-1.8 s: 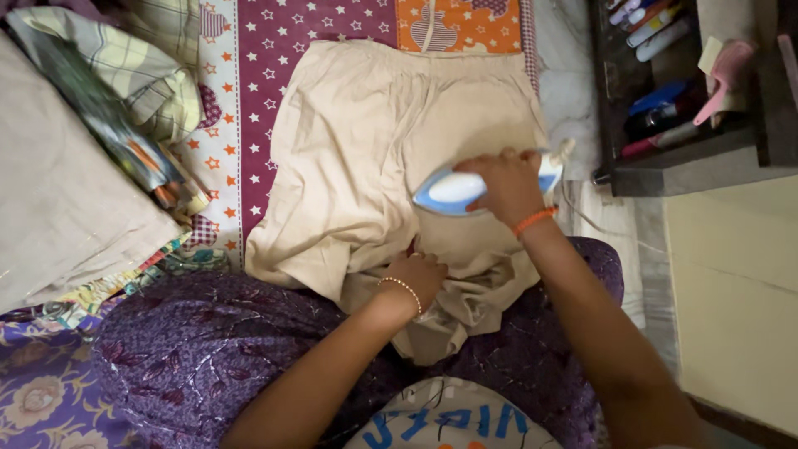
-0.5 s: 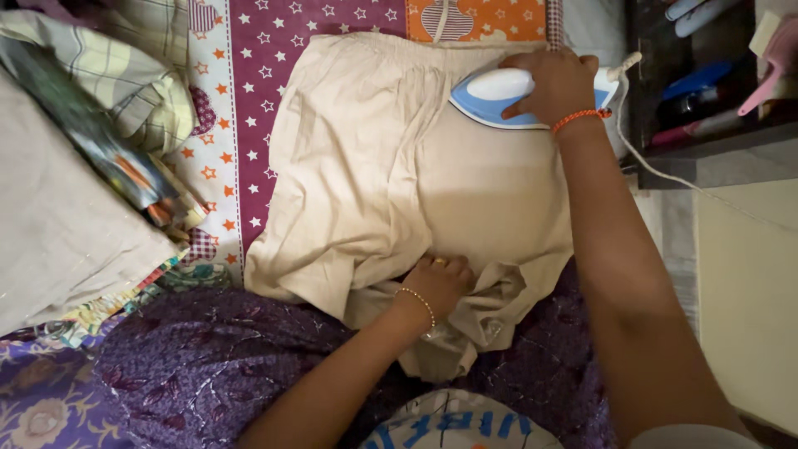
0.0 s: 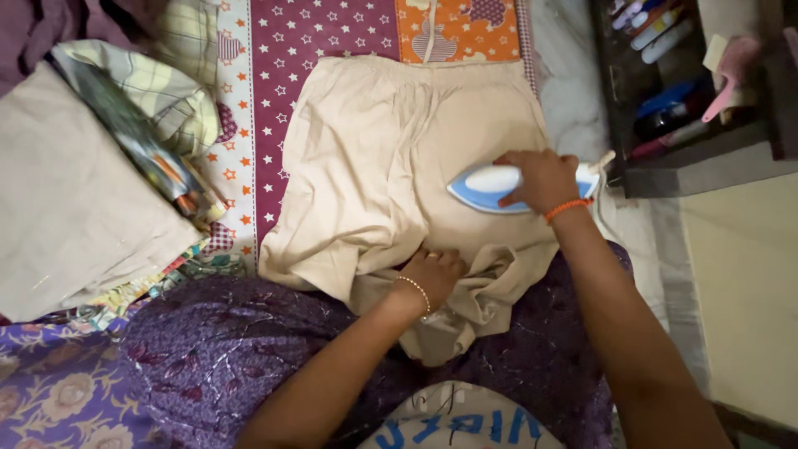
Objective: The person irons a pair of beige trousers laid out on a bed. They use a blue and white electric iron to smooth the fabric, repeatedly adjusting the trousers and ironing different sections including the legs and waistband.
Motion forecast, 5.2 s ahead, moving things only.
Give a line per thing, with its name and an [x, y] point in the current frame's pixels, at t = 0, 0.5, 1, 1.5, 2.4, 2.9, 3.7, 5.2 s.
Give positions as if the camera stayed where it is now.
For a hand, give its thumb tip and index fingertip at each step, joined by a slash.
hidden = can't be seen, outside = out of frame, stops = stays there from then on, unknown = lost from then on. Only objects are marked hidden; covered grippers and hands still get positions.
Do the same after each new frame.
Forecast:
blue and white electric iron: [521, 186] [534, 248] [444, 99] outside outside stops
beige trousers: [409, 200] [409, 200] [409, 200] [419, 208] [428, 210] [305, 132] [349, 151] [350, 139]
left hand: [449, 283]/[460, 267] [373, 234]/[384, 196] [316, 159]/[284, 130] [310, 159]/[278, 130] [302, 151]/[296, 148] [187, 108]/[85, 90] [371, 210]/[376, 203] [331, 149]/[310, 127]
right hand: [502, 207]/[499, 167] [525, 238]/[509, 212] [466, 116]/[477, 59] outside [525, 107]/[536, 104] outside [453, 224]/[444, 216] [540, 293]/[528, 284]

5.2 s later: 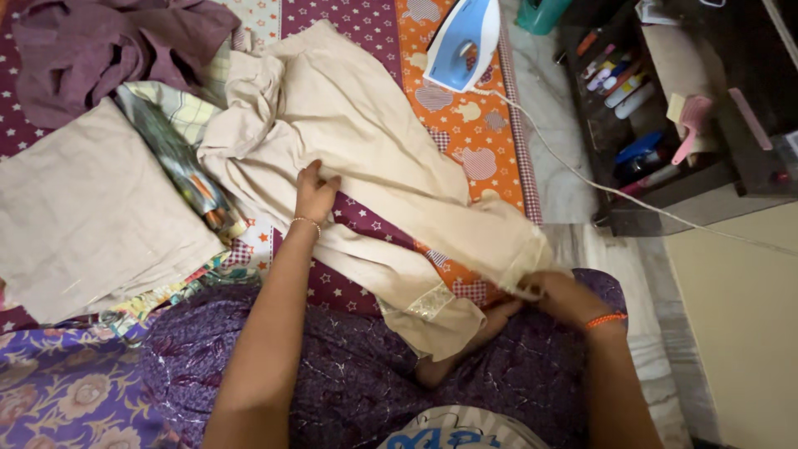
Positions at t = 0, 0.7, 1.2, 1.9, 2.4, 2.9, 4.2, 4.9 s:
blue and white electric iron: [465, 46] [465, 46] [465, 46] [465, 46] [465, 46] [465, 46] [361, 127] [449, 203]
beige trousers: [353, 168] [354, 176] [360, 171] [365, 176] [371, 177] [366, 169] [363, 175] [363, 175]
left hand: [337, 177]/[319, 160] [331, 181]/[318, 159] [317, 164]/[295, 130] [329, 165]/[308, 141] [319, 170]/[311, 152] [341, 191]/[336, 164] [309, 174]/[309, 141] [355, 219]/[373, 184]
right hand: [528, 296]/[517, 288] [423, 124]/[424, 124] [419, 63]/[420, 56] [506, 218]/[516, 194] [530, 232]/[547, 221] [508, 97]/[534, 72] [360, 152]/[340, 123] [451, 228]/[424, 207]

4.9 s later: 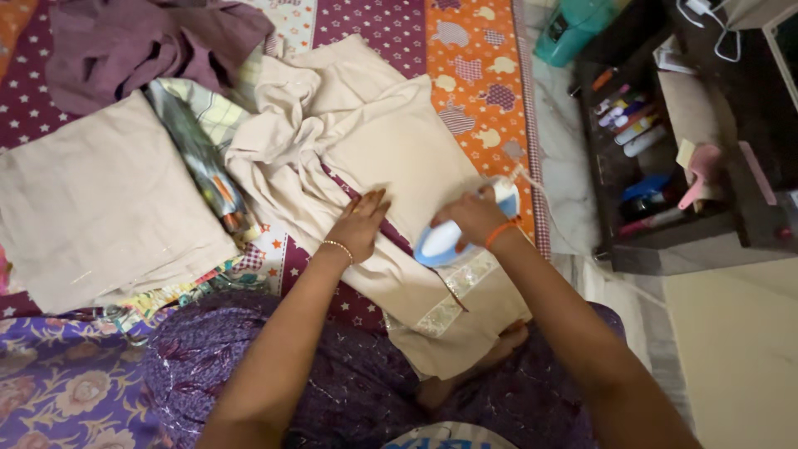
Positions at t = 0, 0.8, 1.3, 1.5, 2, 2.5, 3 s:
blue and white electric iron: [464, 226] [461, 187] [432, 122] [436, 132] [492, 210] [533, 269] [545, 283]
left hand: [366, 233]/[388, 199] [379, 251]/[379, 213] [380, 246]/[372, 210] [375, 238]/[371, 212] [375, 228]/[368, 207] [374, 225]/[368, 201] [375, 227]/[370, 198]
right hand: [462, 251]/[437, 227] [461, 215]/[435, 190] [432, 149]/[412, 120] [438, 158]/[417, 126] [491, 235]/[466, 206] [525, 294]/[503, 262] [538, 306]/[512, 280]

